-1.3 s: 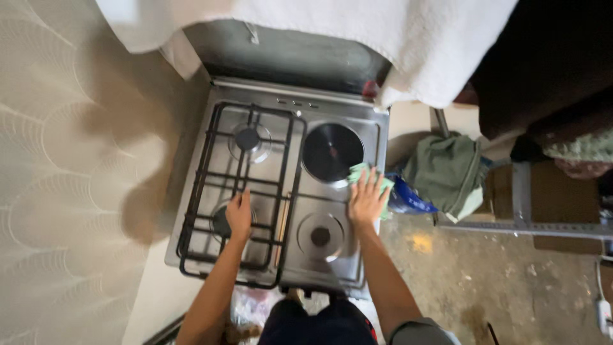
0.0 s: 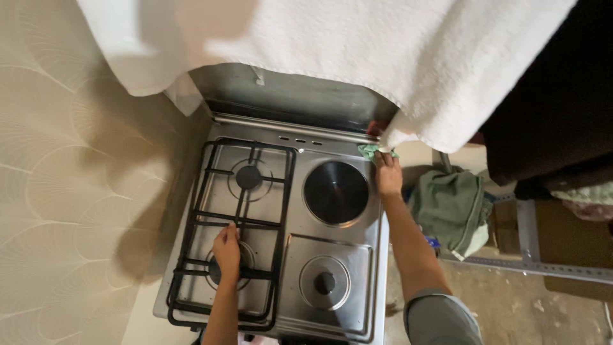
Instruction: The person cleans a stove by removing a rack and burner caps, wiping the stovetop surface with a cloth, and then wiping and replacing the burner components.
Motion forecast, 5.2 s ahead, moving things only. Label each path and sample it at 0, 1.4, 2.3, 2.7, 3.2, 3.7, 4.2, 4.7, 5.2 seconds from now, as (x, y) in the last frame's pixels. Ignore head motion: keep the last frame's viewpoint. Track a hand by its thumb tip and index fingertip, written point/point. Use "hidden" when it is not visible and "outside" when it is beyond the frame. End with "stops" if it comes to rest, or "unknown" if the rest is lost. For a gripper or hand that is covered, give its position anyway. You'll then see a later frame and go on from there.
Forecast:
green cleaning cloth: (375, 151) (388, 254) (367, 259) (318, 251) (354, 318) (432, 295) (363, 271) (340, 326) (439, 331)
black single-burner grate: (233, 235) (264, 238) stops
left hand: (232, 224)/(237, 236) (306, 300)/(303, 285) (305, 301)/(301, 284) (304, 302)/(297, 288) (306, 301)/(302, 288) (342, 294)/(344, 284) (324, 304)/(328, 295) (324, 301)/(331, 291) (328, 286)/(334, 279)
right hand: (380, 165)/(376, 153) (379, 279)/(381, 255) (373, 280)/(359, 268) (321, 266)/(308, 248) outside/(360, 332) (452, 309)/(440, 292) (371, 301)/(356, 281) outside/(316, 333) (440, 326)/(439, 322)

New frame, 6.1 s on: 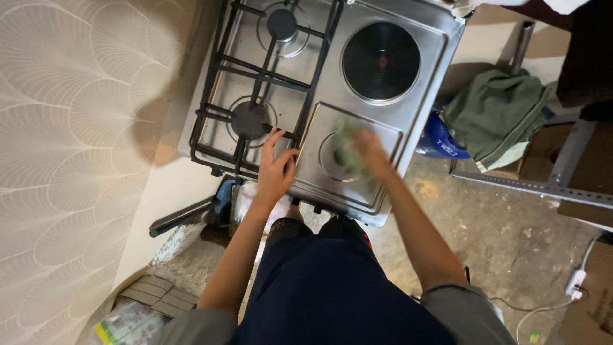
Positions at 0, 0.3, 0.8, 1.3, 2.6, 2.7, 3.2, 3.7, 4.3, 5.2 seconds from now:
green cleaning cloth: (349, 149) (351, 134) (332, 128) (467, 238) (372, 199) (353, 191) (375, 212) (343, 99) (318, 166) (411, 263)
black single-burner grate: (265, 79) (265, 79) (265, 79) (265, 79) (265, 79) (265, 79) (265, 79) (265, 79) (265, 79) (277, 98)
left hand: (291, 159)/(297, 153) (289, 159)/(295, 152) (288, 157)/(295, 151) (296, 158)/(303, 154) (296, 162)/(303, 155) (296, 163)/(303, 157) (287, 158)/(294, 150) (287, 156)/(292, 149) (286, 152)/(292, 144) (274, 98)/(280, 103)
right hand: (352, 145)/(352, 132) (362, 122)/(358, 124) (315, 148)/(323, 126) (432, 226)/(437, 225) (340, 214)/(330, 194) (319, 208)/(317, 182) (380, 208)/(371, 198) (338, 134)/(334, 106) (324, 187)/(316, 171) (425, 256)/(422, 253)

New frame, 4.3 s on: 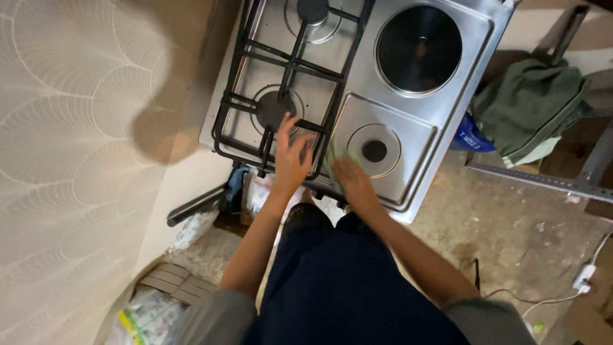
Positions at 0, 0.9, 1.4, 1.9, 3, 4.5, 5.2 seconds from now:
green cleaning cloth: (337, 159) (428, 259) (427, 255) (452, 264) (469, 268) (476, 34) (409, 186)
black single-burner grate: (292, 67) (296, 88) (292, 94) (405, 127) (398, 115) (398, 107) (398, 107)
left hand: (308, 144)/(313, 137) (293, 87)/(298, 93) (297, 80)/(295, 98) (393, 111)/(392, 129) (393, 104)/(390, 113) (338, 152)/(341, 147) (347, 154)/(353, 151)
right hand: (342, 181)/(335, 164) (442, 252)/(439, 249) (445, 254)/(440, 249) (470, 266)/(464, 260) (488, 272)/(483, 264) (472, 59)/(479, 29) (419, 194)/(416, 186)

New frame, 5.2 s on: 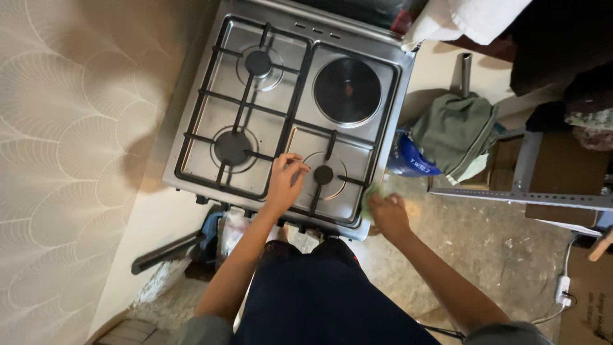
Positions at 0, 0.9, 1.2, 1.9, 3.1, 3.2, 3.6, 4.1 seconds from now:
green cleaning cloth: (371, 200) (387, 145) (380, 201) (369, 146) (364, 144) (353, 144) (362, 147) (375, 147)
left hand: (302, 173)/(306, 170) (306, 179)/(309, 174) (306, 177)/(308, 174) (312, 179)/(316, 175) (277, 158)/(276, 155) (277, 161)/(275, 158) (269, 166)/(268, 161) (262, 170)/(262, 166)
right hand: (380, 207)/(377, 200) (394, 151)/(393, 137) (384, 215)/(381, 193) (389, 133)/(376, 141) (371, 158)/(366, 147) (351, 158)/(343, 144) (374, 159)/(367, 152) (367, 158)/(366, 148)

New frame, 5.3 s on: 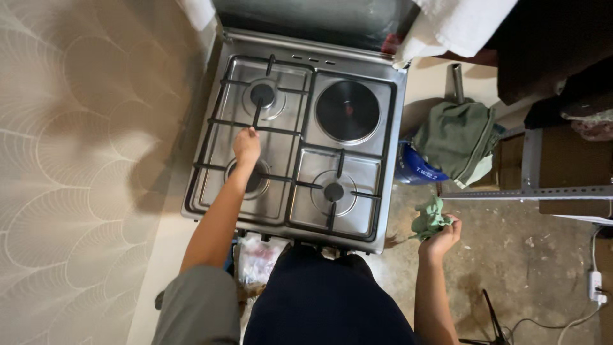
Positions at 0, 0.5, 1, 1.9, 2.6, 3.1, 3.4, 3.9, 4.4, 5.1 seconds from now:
green cleaning cloth: (430, 219) (441, 218) (463, 219) (430, 161) (290, 92) (300, 59) (301, 58) (257, 47) (240, 93) (270, 113)
black two-burner grate: (253, 136) (329, 141) (351, 134) (352, 128) stops
small black-topped burner cap: (262, 95) (262, 95) (262, 95) (262, 95) (262, 95) (269, 78) (257, 77) (254, 152) (254, 152) (247, 146)
large black burner cap: (249, 177) (249, 177) (249, 177) (249, 177) (249, 177) (249, 177) (249, 177) (249, 177) (257, 155) (251, 149)
left hand: (253, 125)/(254, 135) (326, 139)/(328, 143) (350, 132)/(352, 135) (350, 156)/(342, 137) (228, 143)/(224, 132) (275, 90)/(271, 58) (263, 87)/(254, 65) (259, 164)/(256, 138) (265, 169)/(259, 135) (253, 165)/(249, 129)
right hand: (446, 222)/(447, 217) (459, 220)/(459, 215) (479, 220)/(480, 216) (461, 156)/(440, 140) (281, 109)/(288, 84) (298, 76)/(292, 53) (300, 74)/(293, 51) (253, 59)/(241, 48) (253, 102)/(234, 102) (276, 137)/(260, 127)

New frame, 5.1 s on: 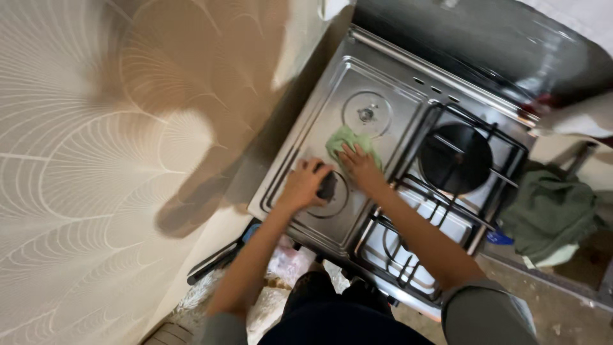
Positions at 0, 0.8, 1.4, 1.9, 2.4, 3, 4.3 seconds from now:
green cleaning cloth: (350, 147) (421, 250) (434, 259) (411, 222) (382, 109) (391, 102) (362, 134)
small black-topped burner cap: (322, 182) (423, 160) (414, 158) (419, 163) stops
large black burner cap: (324, 185) (431, 168) (420, 164) (430, 170) stops
left hand: (323, 206)/(332, 168) (433, 192)/(449, 161) (431, 184)/(423, 145) (403, 173)/(400, 145) (285, 156)/(279, 141) (277, 152)/(269, 137) (279, 161)/(268, 148)
right hand: (347, 173)/(334, 158) (430, 256)/(430, 244) (447, 267)/(447, 256) (430, 225)/(426, 204) (368, 129)/(369, 108) (383, 118)/(386, 101) (349, 158)/(359, 129)

